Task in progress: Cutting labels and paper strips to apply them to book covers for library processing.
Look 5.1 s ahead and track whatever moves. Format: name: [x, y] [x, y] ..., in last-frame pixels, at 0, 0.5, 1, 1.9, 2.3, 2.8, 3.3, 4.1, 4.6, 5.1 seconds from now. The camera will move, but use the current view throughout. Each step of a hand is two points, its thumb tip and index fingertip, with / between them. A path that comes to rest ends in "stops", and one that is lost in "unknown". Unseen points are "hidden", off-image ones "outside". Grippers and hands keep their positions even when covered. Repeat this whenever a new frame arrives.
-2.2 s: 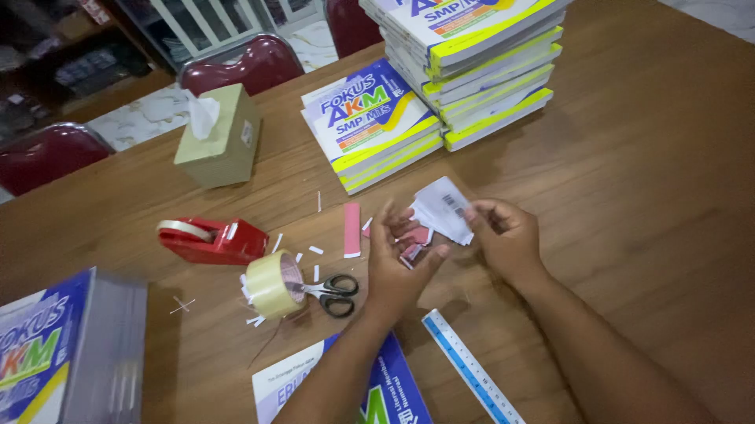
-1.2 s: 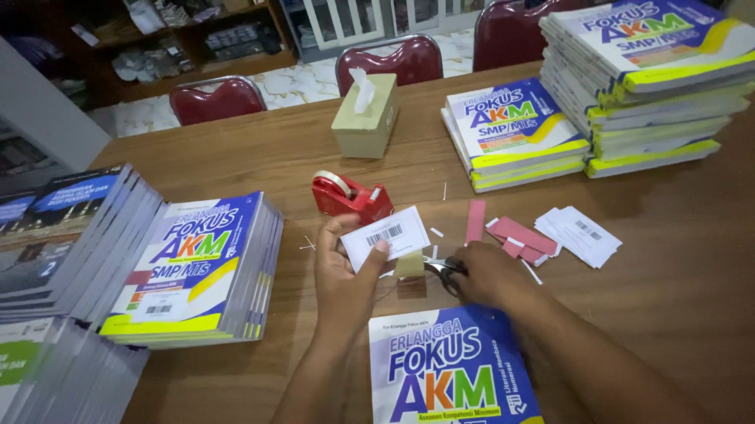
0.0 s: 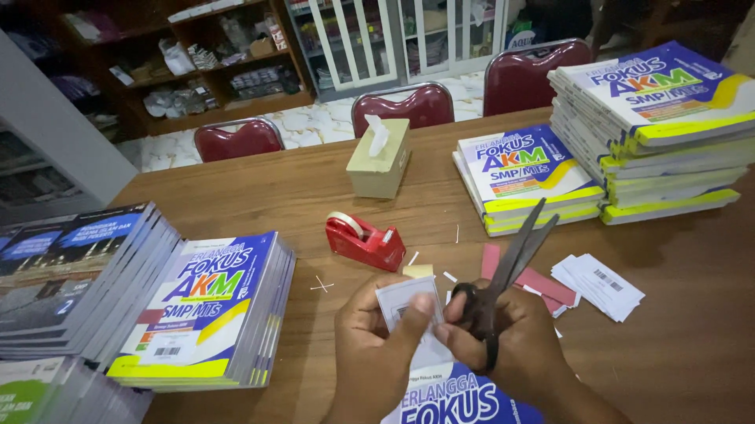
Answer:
white barcode label: [414, 320] [399, 330] [401, 330] [402, 335] [421, 313] [413, 301] [393, 285] [365, 273] [357, 289] [355, 291]
black-handled scissors: [495, 289] [446, 310] [435, 319] [436, 320] [454, 310] [458, 304] [457, 300] [448, 314] [433, 324] [433, 320]
left hand: [424, 306]/[425, 295] [413, 302]/[407, 303] [415, 307]/[416, 311] [419, 311]/[415, 310] [432, 323]/[422, 279] [420, 315]/[402, 263] [396, 303]/[378, 255] [372, 285]/[349, 264] [400, 295]/[390, 276] [400, 295]/[383, 271]
right hand: [446, 338]/[456, 328] [436, 376]/[438, 332] [439, 379]/[430, 348] [444, 379]/[442, 364] [452, 358]/[448, 338] [456, 360]/[469, 354] [448, 368]/[465, 348] [452, 380]/[457, 367] [443, 383]/[449, 375] [431, 382]/[452, 375]

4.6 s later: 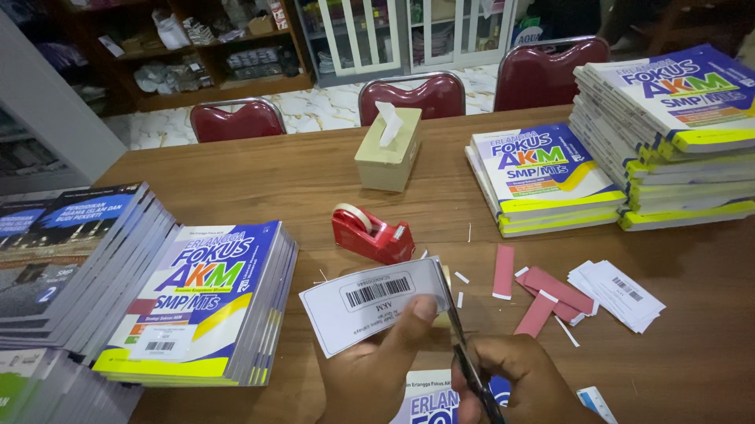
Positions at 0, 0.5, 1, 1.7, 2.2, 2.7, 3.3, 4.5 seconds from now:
white barcode label: [375, 303] [375, 306] [373, 304] [389, 323] [405, 328] [393, 308] [378, 282] [418, 343]
black-handled scissors: [460, 345] [462, 341] [462, 340] [464, 334] [476, 334] [471, 330] [483, 329] [464, 342]
left hand: [426, 313]/[412, 288] [427, 313]/[405, 284] [423, 311]/[410, 292] [438, 321]/[431, 310] [453, 333]/[452, 331] [439, 327]/[435, 313] [417, 318]/[417, 312] [442, 317]/[436, 311]
right hand: [461, 404]/[469, 396] [449, 404]/[472, 396] [446, 403]/[471, 395] [449, 405]/[466, 390] [456, 375]/[460, 381] [457, 394]/[466, 384] [459, 381]/[470, 373] [448, 400]/[455, 377]

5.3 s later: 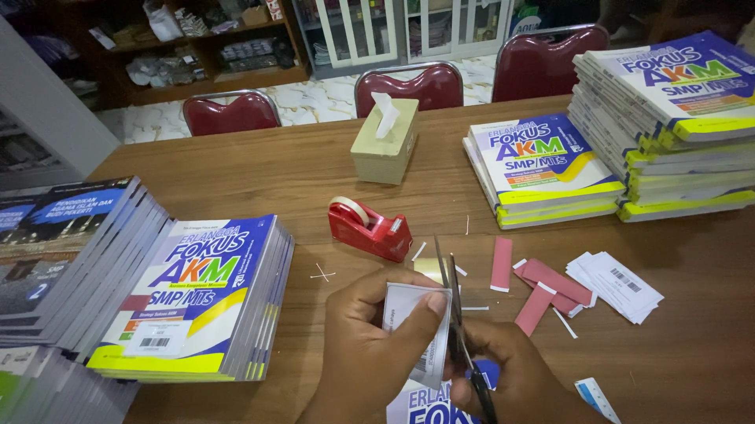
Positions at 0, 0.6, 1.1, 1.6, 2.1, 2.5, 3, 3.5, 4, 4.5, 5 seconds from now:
white barcode label: [416, 331] [417, 334] [418, 334] [415, 332] [421, 288] [408, 278] [391, 277] [376, 297] stops
black-handled scissors: [459, 331] [460, 332] [460, 332] [459, 331] [485, 309] [484, 311] [471, 326] [458, 332] stops
left hand: [436, 308]/[436, 296] [435, 309]/[436, 299] [437, 309]/[438, 300] [435, 309]/[436, 298] [435, 314]/[398, 235] [417, 306]/[373, 222] [418, 301]/[378, 239] [428, 301]/[424, 286] [428, 300]/[424, 288] [431, 301]/[425, 289] [427, 297]/[427, 284]
right hand: [451, 390]/[451, 374] [459, 400]/[449, 376] [453, 395]/[451, 377] [452, 393]/[452, 375] [460, 364]/[475, 361] [462, 367]/[475, 362] [456, 380]/[471, 374] [447, 391]/[459, 381] stops

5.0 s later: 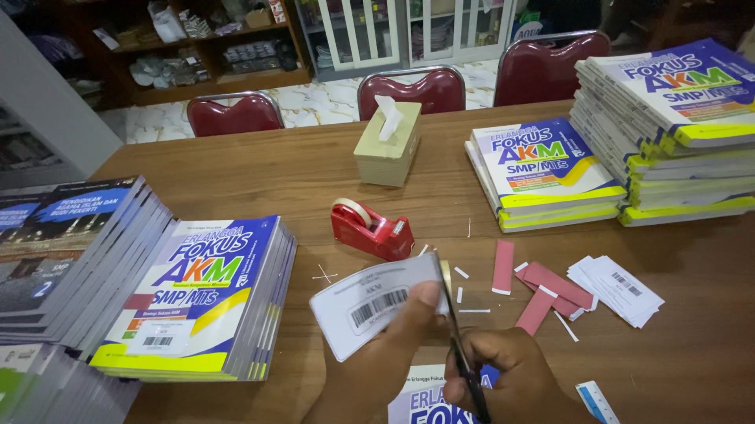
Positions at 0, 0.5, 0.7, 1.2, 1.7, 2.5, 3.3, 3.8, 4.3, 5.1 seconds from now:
white barcode label: [377, 303] [411, 316] [407, 316] [395, 292] [382, 260] outside outside outside outside outside
black-handled scissors: [457, 336] [480, 331] [476, 328] [473, 323] [468, 325] [628, 369] [681, 391] [679, 397] stops
left hand: [428, 298]/[428, 286] [465, 318]/[466, 321] [455, 319]/[453, 320] [436, 311]/[430, 298] [414, 301]/[409, 292] outside outside outside outside outside
right hand: [445, 396]/[461, 387] [449, 379]/[466, 374] [452, 380]/[473, 375] [455, 386]/[471, 379] [450, 392]/[470, 382] outside/[652, 376] outside outside outside outside

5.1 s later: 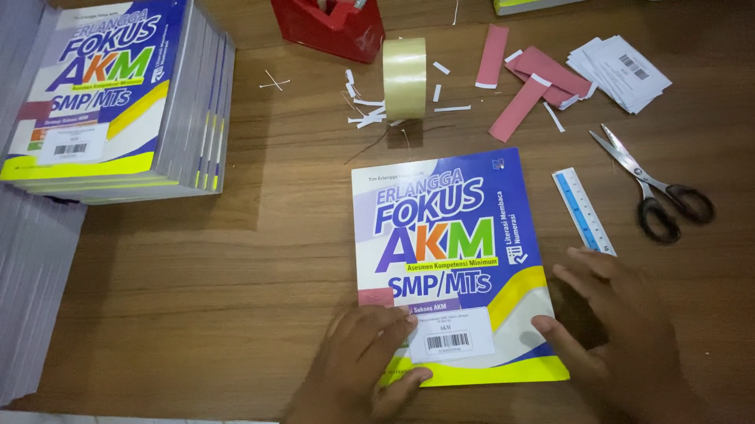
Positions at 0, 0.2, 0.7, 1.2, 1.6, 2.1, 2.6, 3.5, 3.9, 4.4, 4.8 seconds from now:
roll of clear packing tape: [405, 79] [405, 79] [405, 79] [405, 79] [405, 79] [419, 43] [478, 118] [525, 166] [540, 157] [535, 219] [527, 420]
left hand: [426, 375]/[414, 328] [429, 414]/[404, 302] [431, 401]/[402, 295] [433, 401]/[403, 294] [397, 351]/[402, 295] [397, 331]/[398, 291] [396, 311]/[374, 260] [368, 151]/[360, 190] [445, 187]/[431, 133] [463, 246]/[463, 238] [436, 404]/[441, 407]
right hand: [540, 325]/[560, 273] [494, 367]/[494, 304] [465, 371]/[465, 312] [561, 267]/[562, 251] [537, 181]/[535, 178] [424, 53]/[424, 53] [544, 148]/[493, 127] [581, 192]/[532, 181] [584, 190]/[542, 171] [555, 273]/[523, 238] outside/[620, 333]

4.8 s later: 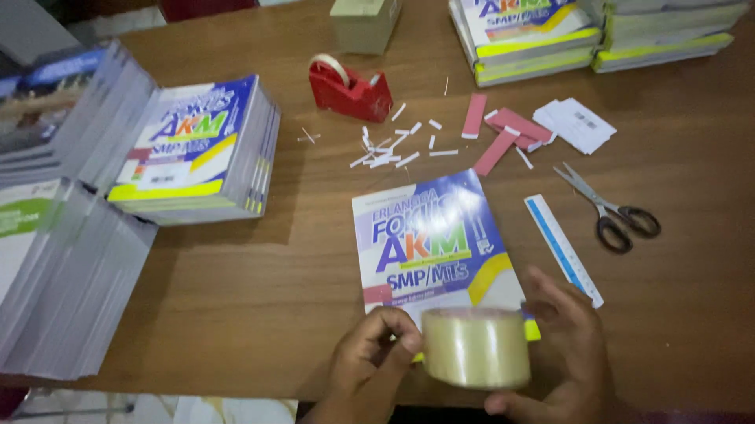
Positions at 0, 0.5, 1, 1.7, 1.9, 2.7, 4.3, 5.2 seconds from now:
white barcode label: [439, 306] [439, 306] [439, 306] [439, 306] [439, 306] [443, 329] [429, 303] [429, 303]
roll of clear packing tape: [475, 346] [508, 390] [539, 340] [444, 249] [424, 234] [434, 239] [532, 315] [520, 318]
left hand: [413, 342]/[417, 348] [429, 381]/[428, 374] [406, 359]/[404, 357] [350, 282]/[349, 280] [330, 283]/[329, 278] [336, 285]/[333, 277] [394, 324]/[390, 323] [408, 335]/[396, 314]
right hand: [487, 407]/[536, 282] [517, 389]/[534, 396] [534, 334]/[534, 340] [457, 280]/[444, 262] [427, 268]/[420, 256] [463, 353]/[449, 307] [568, 369]/[542, 320] unknown

